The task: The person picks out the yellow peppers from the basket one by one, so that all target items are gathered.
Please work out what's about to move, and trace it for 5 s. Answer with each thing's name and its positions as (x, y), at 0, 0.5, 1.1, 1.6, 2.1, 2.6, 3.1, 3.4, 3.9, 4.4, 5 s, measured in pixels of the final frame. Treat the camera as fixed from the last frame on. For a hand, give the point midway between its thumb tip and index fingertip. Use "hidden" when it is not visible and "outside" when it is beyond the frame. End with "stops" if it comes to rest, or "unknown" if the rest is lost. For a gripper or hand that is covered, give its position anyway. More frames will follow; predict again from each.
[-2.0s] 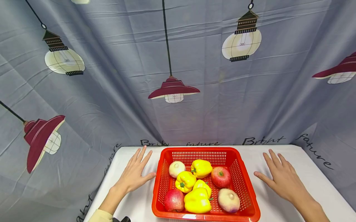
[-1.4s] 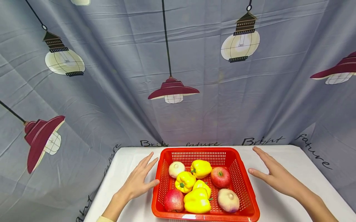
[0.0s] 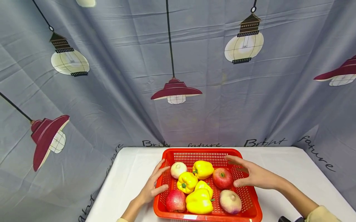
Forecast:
yellow bell pepper: (199, 202) (199, 202) (199, 202) (199, 202) (199, 202) (198, 202) (199, 198) (201, 194) (202, 189) (206, 187) (213, 183)
right hand: (233, 169) (220, 180) (210, 187) (205, 192) (202, 201) (202, 200) (204, 196) (206, 192) (208, 188) (213, 185) (221, 181)

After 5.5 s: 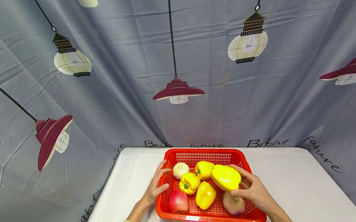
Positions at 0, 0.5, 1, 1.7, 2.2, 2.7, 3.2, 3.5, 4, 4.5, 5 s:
yellow bell pepper: (226, 178) (239, 172) (250, 171) (265, 170) (268, 173) (269, 176) (268, 177) stops
right hand: (234, 177) (249, 173) (260, 171) (274, 171) (279, 173) (278, 176) (277, 177) (277, 178) (274, 178) stops

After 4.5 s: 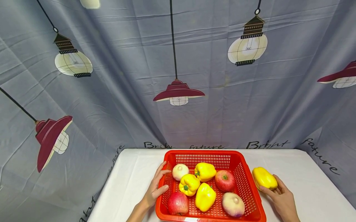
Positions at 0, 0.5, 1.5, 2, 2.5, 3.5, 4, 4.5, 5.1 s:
right hand: (273, 179) (274, 180) (273, 180) (276, 181) (283, 178) (275, 172) (268, 169) (261, 169) (254, 168)

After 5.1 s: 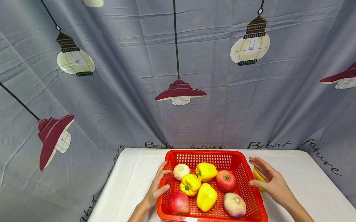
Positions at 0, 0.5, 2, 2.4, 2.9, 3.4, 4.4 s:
right hand: (256, 168) (248, 169) (230, 167) (227, 167) (219, 167) (217, 171) (212, 174)

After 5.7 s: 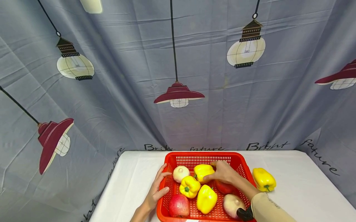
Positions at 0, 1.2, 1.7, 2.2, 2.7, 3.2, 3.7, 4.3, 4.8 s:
yellow bell pepper: (205, 173) (202, 169) (204, 168) (210, 167) (221, 169) (234, 179) (251, 190) (268, 201) (280, 208)
right hand: (209, 176) (206, 169) (209, 167) (216, 165) (229, 168) (243, 176) (261, 185) (277, 196) (286, 201)

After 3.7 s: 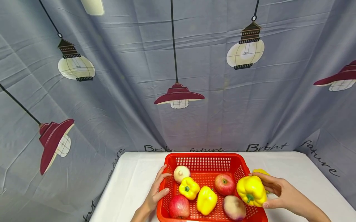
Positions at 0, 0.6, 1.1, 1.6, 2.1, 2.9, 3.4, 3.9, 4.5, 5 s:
yellow bell pepper: (251, 191) (268, 202) (280, 209) (281, 213) (280, 214) stops
right hand: (261, 186) (277, 197) (286, 202) (287, 207) (279, 211) (278, 210) (283, 208) (291, 196) (286, 187) (269, 181)

